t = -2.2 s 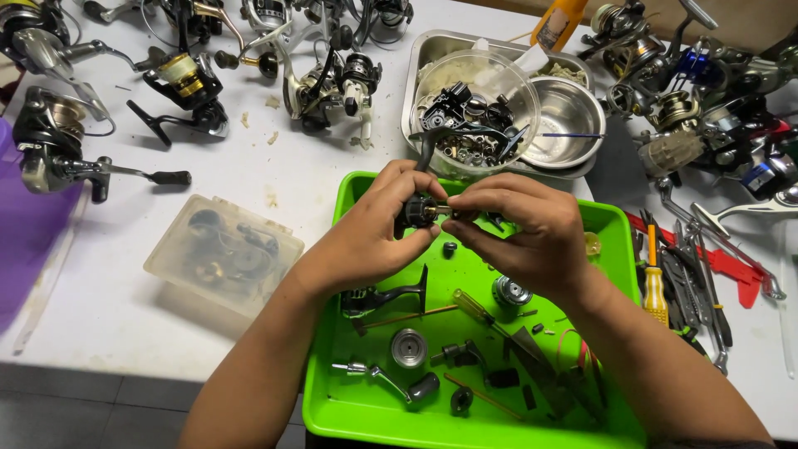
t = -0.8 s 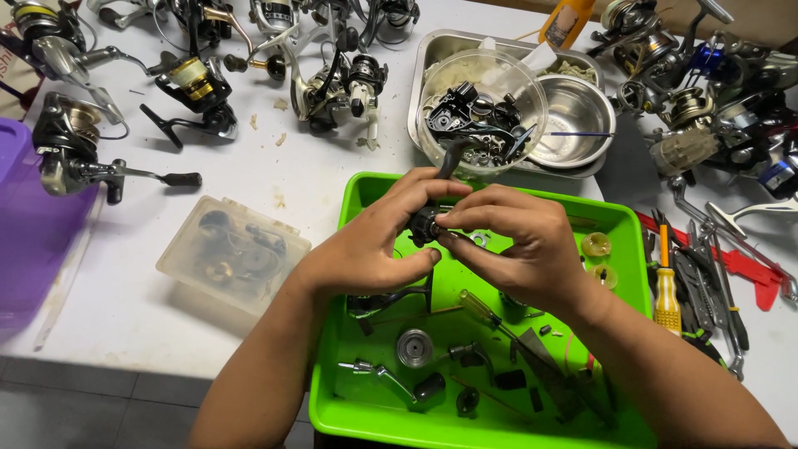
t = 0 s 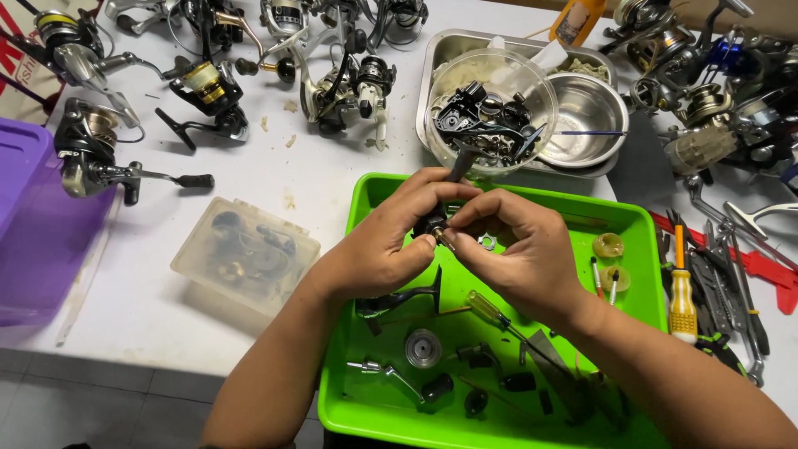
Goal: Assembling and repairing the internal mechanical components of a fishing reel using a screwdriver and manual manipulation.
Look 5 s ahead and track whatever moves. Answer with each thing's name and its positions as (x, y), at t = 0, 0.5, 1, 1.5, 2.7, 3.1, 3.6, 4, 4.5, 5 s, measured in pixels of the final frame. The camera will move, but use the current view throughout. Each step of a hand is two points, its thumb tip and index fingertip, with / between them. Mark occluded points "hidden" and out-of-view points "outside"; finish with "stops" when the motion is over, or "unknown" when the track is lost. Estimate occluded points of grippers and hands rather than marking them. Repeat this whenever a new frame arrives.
dark fishing reel body with shaft: (433, 218) (425, 215) (426, 211) (427, 209) (430, 206) (427, 206) (415, 189) (422, 167) (513, 202) (516, 185)
small silver bushing ring: (441, 233) (434, 228) (435, 219) (435, 218) (449, 212) (448, 212) hidden hidden hidden hidden
left hand: (428, 245)/(476, 191) (415, 239)/(468, 187) (414, 224)/(466, 175) (423, 220)/(458, 188) (443, 232)/(448, 194) (439, 228)/(443, 192) (427, 211)/(431, 183) (425, 194)/(439, 166) (500, 223)/(519, 213) (480, 207)/(509, 200)
right hand: (449, 236)/(451, 221) (450, 231)/(445, 216) (453, 225)/(448, 205) (448, 219)/(440, 212) (457, 212)/(453, 205) (457, 211)/(452, 201) (472, 196)/(471, 186) (521, 204)/(488, 183) (485, 244)/(488, 240) (480, 223)/(482, 233)

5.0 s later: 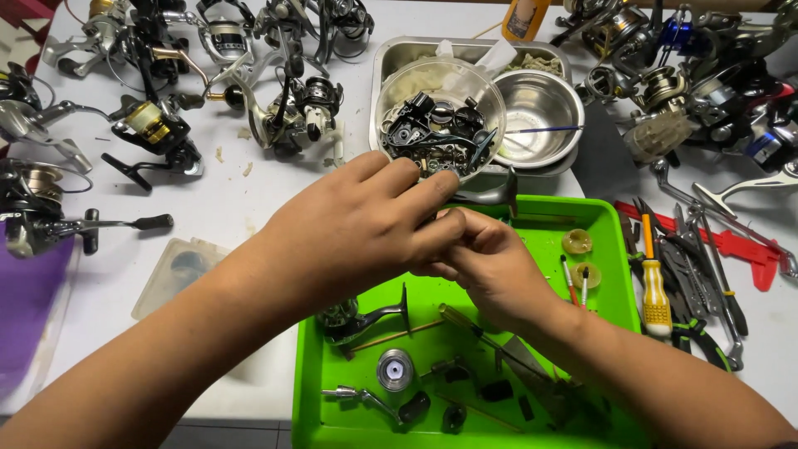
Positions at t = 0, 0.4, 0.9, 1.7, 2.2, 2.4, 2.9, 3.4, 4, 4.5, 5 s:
dark fishing reel body with shaft: (449, 201) (445, 200) (443, 202) (387, 202) (380, 224) (364, 223) (376, 212) (374, 212) (372, 211) stops
small silver bushing ring: hidden hidden hidden hidden (407, 229) (389, 228) hidden hidden hidden hidden hidden
left hand: (418, 225)/(442, 218) (408, 233)/(438, 213) (407, 218)/(435, 212) (384, 237)/(413, 211) (394, 245)/(398, 214) (386, 240)/(389, 210) (369, 215)/(380, 192) (384, 226)/(388, 199) stops
right hand: (426, 239)/(430, 248) (424, 241)/(422, 243) (426, 238)/(425, 247) (419, 241)/(413, 236) (415, 243)/(409, 219) (397, 236)/(388, 212) (408, 191)/(410, 166) (385, 212)/(373, 196) (386, 214)/(376, 203) (387, 214)/(388, 213) (387, 219)/(383, 211)

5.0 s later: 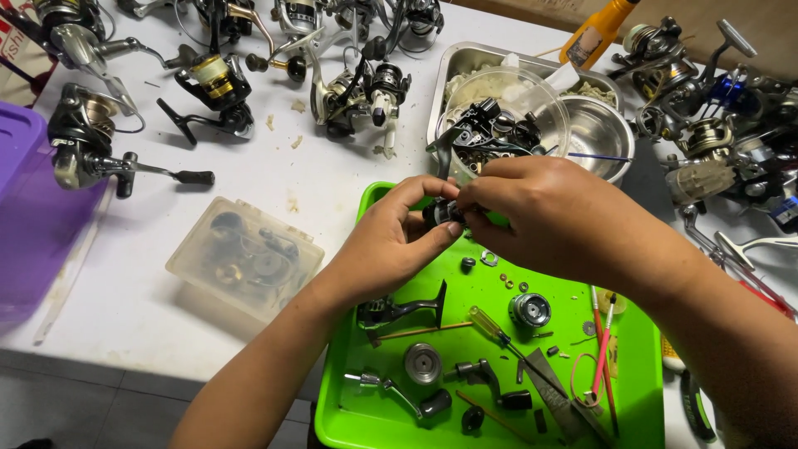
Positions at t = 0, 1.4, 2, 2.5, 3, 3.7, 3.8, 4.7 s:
dark fishing reel body with shaft: (440, 210) (433, 215) (428, 216) (417, 200) (405, 189) (396, 192) (396, 193) (405, 195)
small silver bushing ring: hidden hidden hidden hidden (505, 245) (478, 273) stops
black reel frame with long foot: (493, 146) (493, 146) (493, 146) (493, 146) (493, 146) (493, 146) (493, 146) (497, 122)
left hand: (458, 229)/(459, 202) (445, 233)/(450, 210) (419, 222)/(434, 203) (408, 208)/(430, 171) (397, 204)/(408, 153) (390, 208)/(396, 163) (389, 207)/(395, 162) (404, 212)/(405, 168)
right hand: (466, 217)/(463, 209) (456, 228)/(448, 214) (460, 230)/(442, 221) (480, 232)/(486, 214) (510, 253)/(499, 234) (506, 241)/(504, 230) (531, 193)/(534, 183) (540, 122)/(537, 124)

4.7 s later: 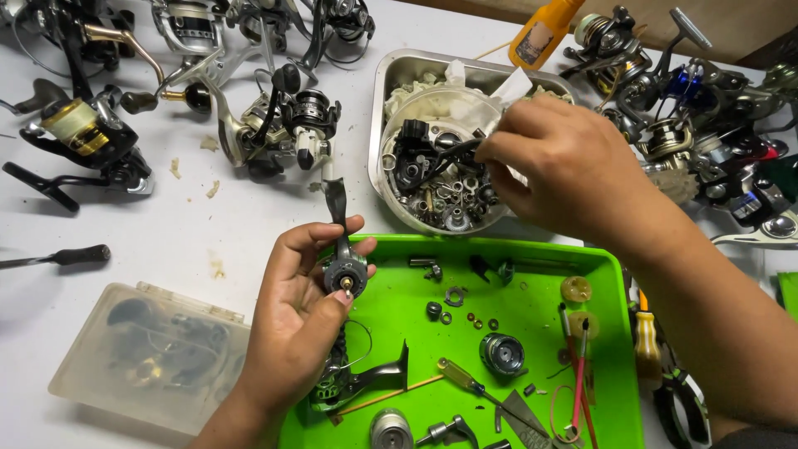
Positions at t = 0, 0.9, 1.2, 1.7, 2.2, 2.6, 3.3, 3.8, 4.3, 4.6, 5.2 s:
left hand: (346, 292)/(341, 236) (346, 293)/(341, 238) (350, 290)/(344, 239) (360, 284)/(346, 236) stops
right hand: (496, 154)/(493, 158) (491, 187)/(500, 201) (498, 181)/(490, 193) (499, 182)/(503, 197) (470, 188)/(486, 192) (481, 189)/(495, 191) (468, 330)/(467, 320) (452, 328)/(447, 315) (451, 330)/(450, 318) (454, 331)/(462, 322) (452, 329)/(443, 312)

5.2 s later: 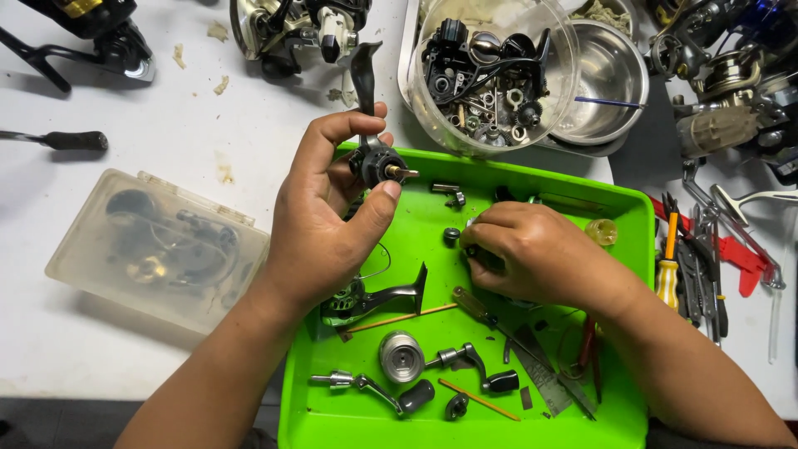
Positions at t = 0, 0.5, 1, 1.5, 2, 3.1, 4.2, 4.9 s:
dark fishing reel body with shaft: (378, 165) (381, 165) (383, 163) (367, 182) (414, 200) (392, 204) (401, 166) (401, 166)
small dark ball bearing: (471, 251) (477, 259) (480, 256) (486, 249) (494, 242) (498, 239) (542, 192) (547, 189)
left hand: (391, 186)/(379, 131) (394, 184)/(377, 130) (396, 186)/(382, 129) (390, 214)/(377, 143) (419, 219)/(412, 154) (407, 218)/(393, 155) (545, 227)/(546, 194) (538, 225)/(551, 187)
right hand: (471, 258)/(465, 240) (475, 266)/(466, 257) (480, 261)/(473, 253) (476, 271)/(467, 250) (490, 250)/(487, 237) (494, 235)/(490, 229) (522, 201)/(528, 169) (531, 193)/(545, 182)

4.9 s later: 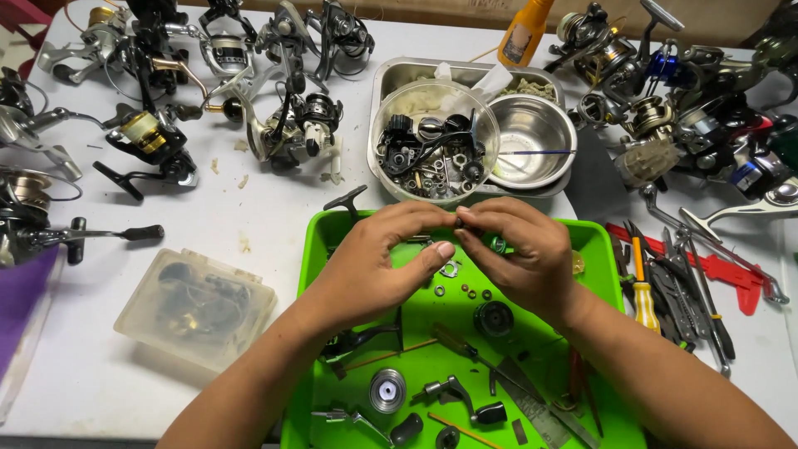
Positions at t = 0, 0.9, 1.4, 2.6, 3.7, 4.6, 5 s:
small dark ball bearing: (459, 223) (444, 257) (449, 249) (435, 256) (436, 258) (437, 263) (427, 272)
left hand: (448, 249)/(460, 221) (441, 256)/(445, 261) (434, 250)/(445, 250) (424, 258)/(434, 255) (427, 256)/(435, 259) (422, 260)/(434, 264) (421, 277)/(417, 274)
right hand: (455, 228)/(460, 218) (439, 255)/(434, 249) (446, 251)/(449, 238) (433, 257)/(432, 248) (435, 260)/(439, 249) (433, 267)/(437, 257) (423, 279)/(433, 264)

